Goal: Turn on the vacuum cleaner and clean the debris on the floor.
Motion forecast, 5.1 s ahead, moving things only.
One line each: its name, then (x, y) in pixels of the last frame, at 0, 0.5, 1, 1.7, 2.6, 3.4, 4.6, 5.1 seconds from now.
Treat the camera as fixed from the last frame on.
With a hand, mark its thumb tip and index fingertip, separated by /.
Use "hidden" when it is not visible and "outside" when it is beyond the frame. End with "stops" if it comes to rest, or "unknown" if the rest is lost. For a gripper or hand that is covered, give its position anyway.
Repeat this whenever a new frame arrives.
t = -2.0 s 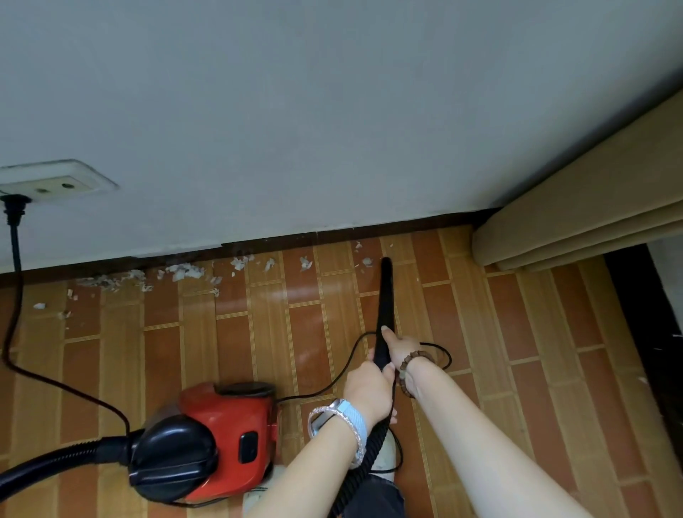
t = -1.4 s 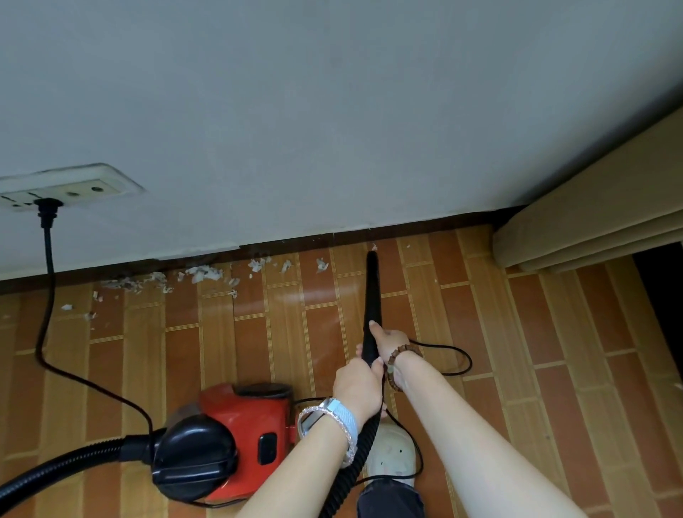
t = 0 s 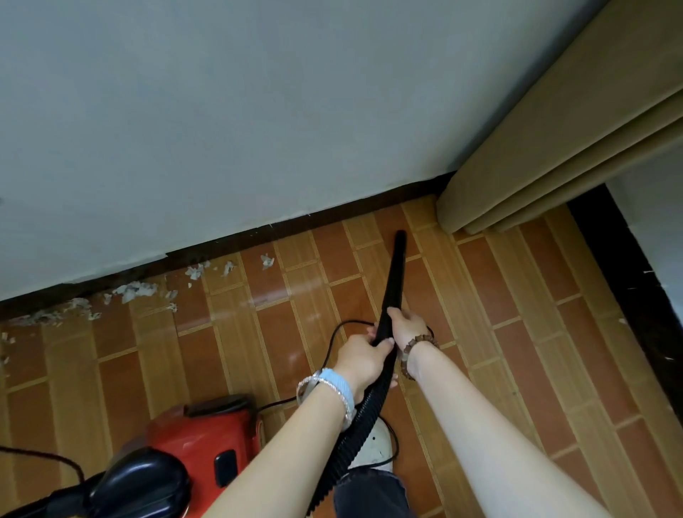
black vacuum hose with crevice nozzle: (392, 301) (388, 278) (308, 308) (256, 359) (228, 340) (168, 365) (97, 407) (85, 389)
left hand: (393, 341)/(392, 348) (390, 307)/(392, 317) (317, 345)/(320, 352) (268, 402)/(273, 401) (242, 377)/(242, 378) (180, 401)/(183, 405) (99, 447)/(114, 447) (86, 424)/(102, 425)
right hand: (388, 307)/(385, 319) (388, 280)/(386, 281) (308, 313)/(309, 321) (259, 369)/(269, 367) (229, 348)/(246, 344) (176, 367)/(192, 371) (106, 408)/(128, 409) (96, 387)/(119, 385)

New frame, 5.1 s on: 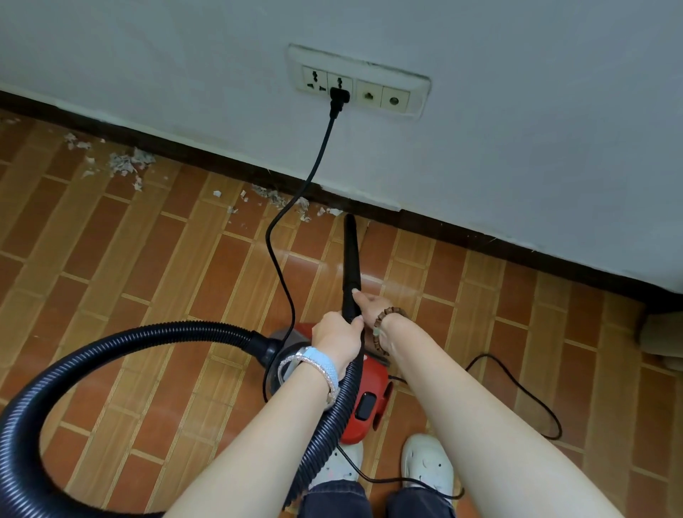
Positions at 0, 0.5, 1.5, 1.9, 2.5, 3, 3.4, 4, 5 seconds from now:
black vacuum hose with crevice nozzle: (351, 286) (331, 280) (420, 308) (395, 300) (408, 307) (398, 311) (394, 302) (378, 307) (342, 278)
left hand: (362, 316)/(355, 322) (339, 310)/(331, 311) (433, 345)/(419, 343) (405, 334)/(386, 329) (416, 343)/(400, 341) (409, 348)/(392, 344) (402, 338)/(385, 332) (387, 344)/(370, 338) (352, 309)/(344, 311)
right hand: (354, 289)/(352, 296) (330, 284)/(330, 293) (420, 315)/(416, 321) (398, 306)/(391, 316) (410, 312)/(403, 323) (401, 317)/(395, 327) (396, 307)/(390, 316) (379, 313)/(373, 324) (344, 281)/(341, 296)

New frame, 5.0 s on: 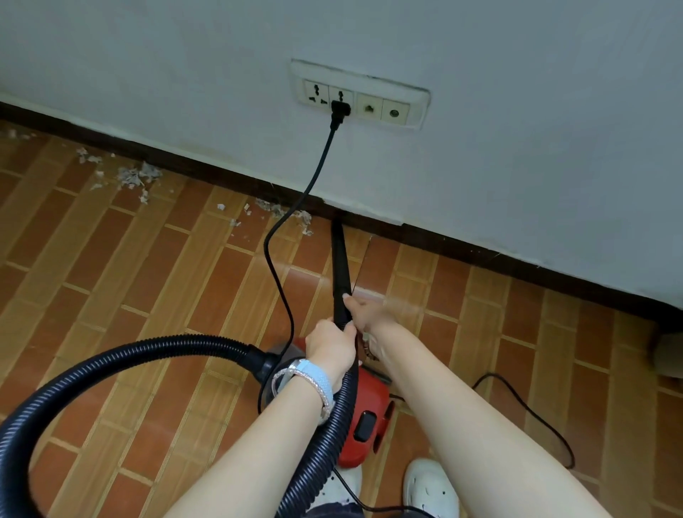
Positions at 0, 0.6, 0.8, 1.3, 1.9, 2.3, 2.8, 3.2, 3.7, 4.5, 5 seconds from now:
black vacuum hose with crevice nozzle: (341, 290) (448, 327) (471, 333) (510, 347) (503, 354) (442, 329) (390, 312) (375, 309) (403, 388) outside outside
left hand: (351, 322)/(343, 324) (458, 366)/(454, 375) (481, 372)/(469, 378) (517, 385)/(503, 385) (509, 394)/(496, 395) (450, 366)/(430, 365) (395, 345)/(387, 347) (384, 348)/(373, 352) outside unknown
right hand: (343, 294)/(340, 309) (447, 333)/(439, 340) (471, 338)/(461, 346) (509, 354)/(497, 362) (504, 361)/(493, 369) (444, 335)/(439, 341) (394, 314)/(390, 329) (377, 315)/(373, 344) (377, 410)/(393, 467) outside outside

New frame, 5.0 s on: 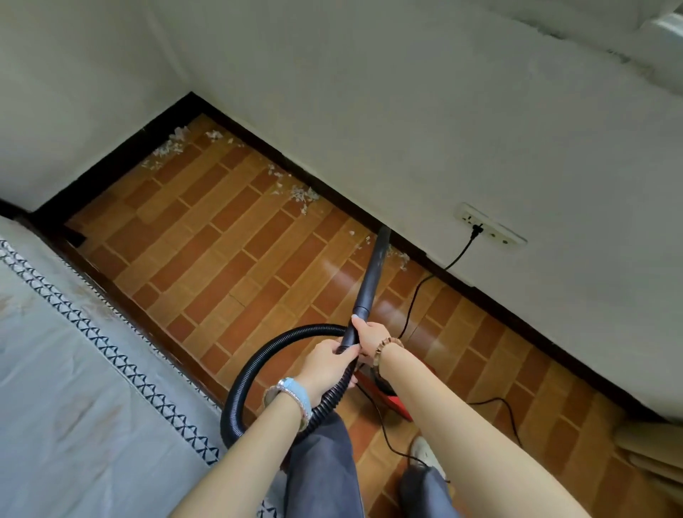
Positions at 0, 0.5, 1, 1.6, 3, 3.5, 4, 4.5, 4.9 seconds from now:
black vacuum hose with crevice nozzle: (362, 309) (346, 284) (377, 276) (382, 277) (382, 268) (367, 262) (353, 252) (338, 246) (341, 257)
left hand: (358, 345)/(359, 357) (338, 310)/(343, 314) (372, 294)/(374, 303) (374, 286)/(375, 294) (378, 278)/(376, 284) (364, 273)/(362, 280) (350, 265)/(349, 271) (337, 259)/(338, 267) (339, 269)/(338, 276)
right hand: (353, 314)/(350, 334) (340, 286)/(332, 306) (373, 281)/(366, 299) (381, 282)/(372, 295) (384, 272)/(376, 284) (367, 265)/(361, 279) (353, 255)/(350, 266) (339, 248)/(337, 259) (342, 259)/(339, 274)

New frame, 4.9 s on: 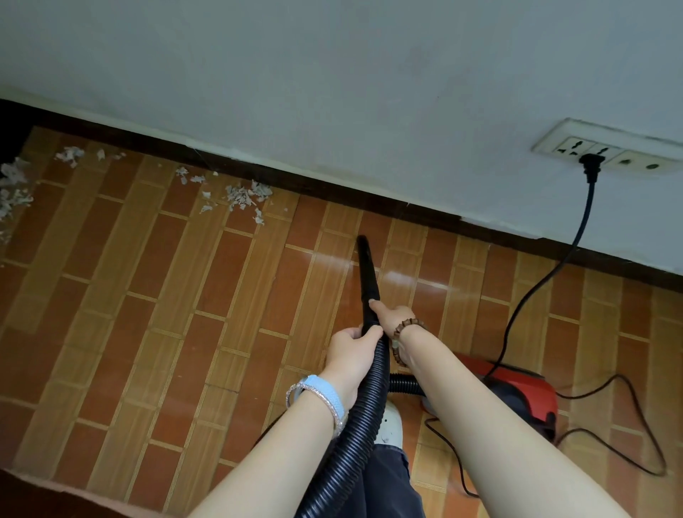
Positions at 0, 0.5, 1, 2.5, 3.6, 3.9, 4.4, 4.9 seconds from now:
black vacuum hose with crevice nozzle: (370, 298) (366, 318) (425, 309) (381, 273) (437, 287) (418, 285) (334, 273) (282, 268)
left hand: (381, 328)/(384, 341) (376, 351)/(380, 363) (429, 338)/(431, 349) (390, 298)/(395, 311) (438, 311)/(440, 322) (422, 311)/(426, 321) (344, 295)/(354, 304) (289, 288)/(299, 294)
right hand: (370, 299)/(374, 323) (365, 319)/(371, 345) (423, 311)/(423, 333) (382, 279)/(386, 299) (434, 294)/(436, 312) (416, 292)/(418, 316) (339, 276)/(342, 296) (284, 270)/(299, 282)

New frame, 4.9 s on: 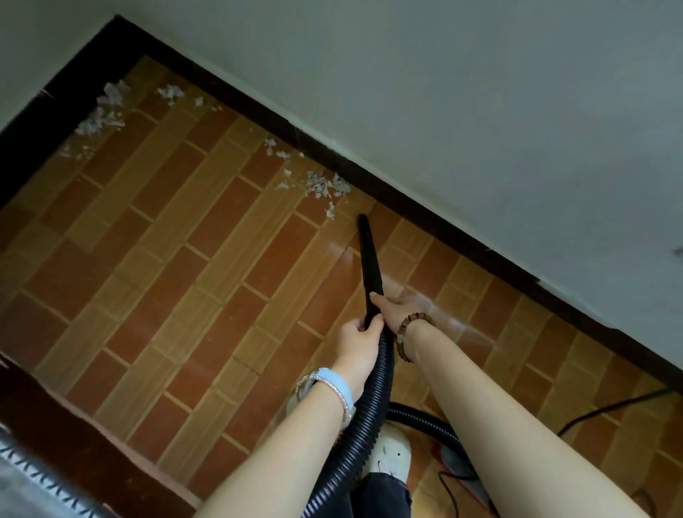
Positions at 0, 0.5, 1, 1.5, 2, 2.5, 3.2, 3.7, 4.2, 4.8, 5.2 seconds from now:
black vacuum hose with crevice nozzle: (372, 288) (352, 276) (395, 282) (361, 270) (343, 253) (331, 252) (308, 233) (298, 226) (296, 248) (380, 251) (386, 243)
left hand: (380, 313)/(387, 323) (350, 299)/(351, 302) (387, 312)/(379, 302) (359, 302)/(353, 292) (343, 285)/(340, 276) (336, 283)/(331, 276) (309, 261)/(309, 256) (291, 254)/(295, 251) (282, 278)/(286, 275) (384, 270)/(393, 275) (391, 251)/(398, 263)
right hand: (372, 290)/(377, 304) (347, 281)/(351, 299) (389, 285)/(391, 302) (361, 277)/(361, 288) (343, 259)/(345, 271) (333, 259)/(336, 267) (310, 240)/(317, 244) (296, 234)/(306, 236) (297, 254)/(309, 258) (384, 263)/(388, 261) (388, 252)/(391, 249)

